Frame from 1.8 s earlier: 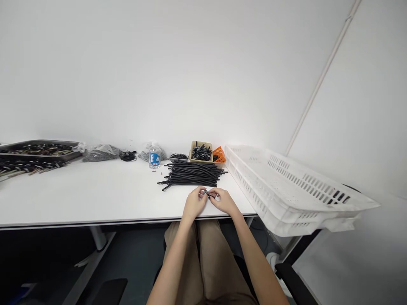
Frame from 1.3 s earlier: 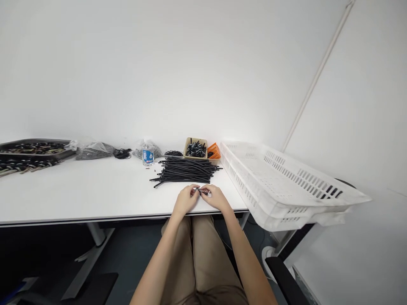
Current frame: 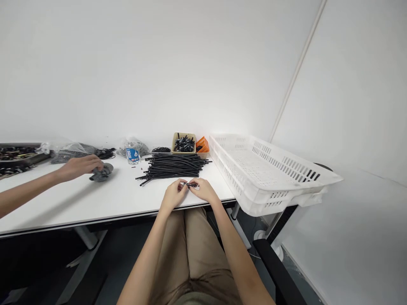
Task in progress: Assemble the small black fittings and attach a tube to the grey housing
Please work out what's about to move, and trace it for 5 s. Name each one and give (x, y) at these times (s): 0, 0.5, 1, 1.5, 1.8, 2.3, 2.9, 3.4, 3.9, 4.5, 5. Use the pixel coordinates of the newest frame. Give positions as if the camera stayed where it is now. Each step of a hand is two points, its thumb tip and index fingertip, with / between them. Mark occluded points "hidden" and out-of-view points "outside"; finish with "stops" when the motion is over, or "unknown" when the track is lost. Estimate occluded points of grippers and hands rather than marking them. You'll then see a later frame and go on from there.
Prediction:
small black fitting: (190, 185) (191, 185) (193, 177) (196, 181) (194, 181) (198, 178) (195, 171) hidden hidden hidden hidden
grey metal housing: (102, 173) (102, 173) (102, 173) (102, 173) (103, 168) (186, 188) (187, 183) stops
left hand: (187, 186)/(188, 183) (187, 186)/(188, 183) (186, 185)/(186, 180) (107, 176)/(92, 178) (106, 173)/(101, 179) (192, 180)/(186, 184) (194, 191)/(189, 176) stops
right hand: (191, 187)/(187, 186) (191, 187)/(188, 186) (196, 179)/(194, 178) (195, 181)/(195, 182) (195, 182)/(194, 183) (198, 178)/(198, 179) (194, 170)/(194, 170) (195, 173)/(192, 172) (194, 176)/(192, 173) stops

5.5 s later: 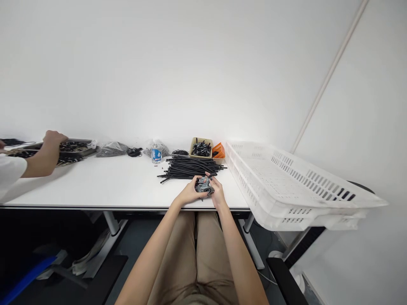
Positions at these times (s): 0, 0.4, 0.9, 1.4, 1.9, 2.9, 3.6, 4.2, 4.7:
right hand: (209, 178)/(206, 173) (206, 180)/(205, 173) (209, 178)/(206, 176) (209, 179)/(208, 177) (209, 178)/(206, 177) (211, 178)/(208, 174) (212, 179)/(213, 180) (212, 178)/(208, 176) (210, 180)/(212, 177)

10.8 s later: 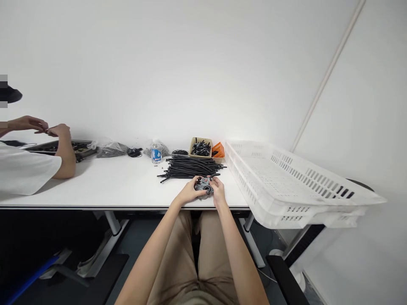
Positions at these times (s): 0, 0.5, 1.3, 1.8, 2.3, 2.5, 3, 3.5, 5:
grey metal housing: (203, 186) (204, 187) (204, 186) (204, 186) (202, 186) (201, 185) (189, 180) stops
left hand: (207, 192)/(206, 180) (208, 192)/(206, 180) (207, 193)/(205, 181) (206, 192)/(204, 181) (206, 189)/(205, 180) (198, 178)/(201, 174) (183, 173)/(195, 176) stops
right hand: (209, 179)/(208, 178) (210, 179)/(207, 178) (211, 177)/(211, 175) (209, 176)/(209, 174) (207, 179)/(205, 178) (201, 175)/(200, 172) (206, 154)/(202, 153) unknown

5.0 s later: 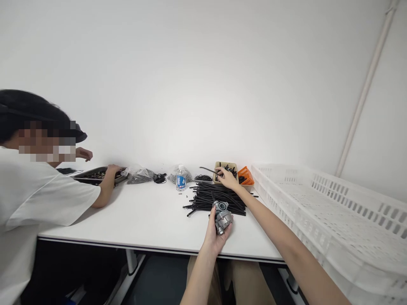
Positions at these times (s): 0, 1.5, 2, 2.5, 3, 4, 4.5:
long black tube: (228, 178) (269, 214) (271, 215) (273, 215) (273, 215) (276, 212) (274, 211)
left hand: (215, 206)/(224, 209) (217, 206)/(223, 208) (221, 207)/(223, 208) (223, 207)/(224, 208) (223, 208)/(224, 209) (227, 209)/(222, 207) (228, 209)/(222, 207)
right hand: (219, 177)/(215, 171) (260, 213)/(255, 214) (262, 213)/(258, 215) (263, 213)/(259, 216) (264, 212)/(259, 217) (249, 219)/(244, 224) (246, 219)/(240, 224)

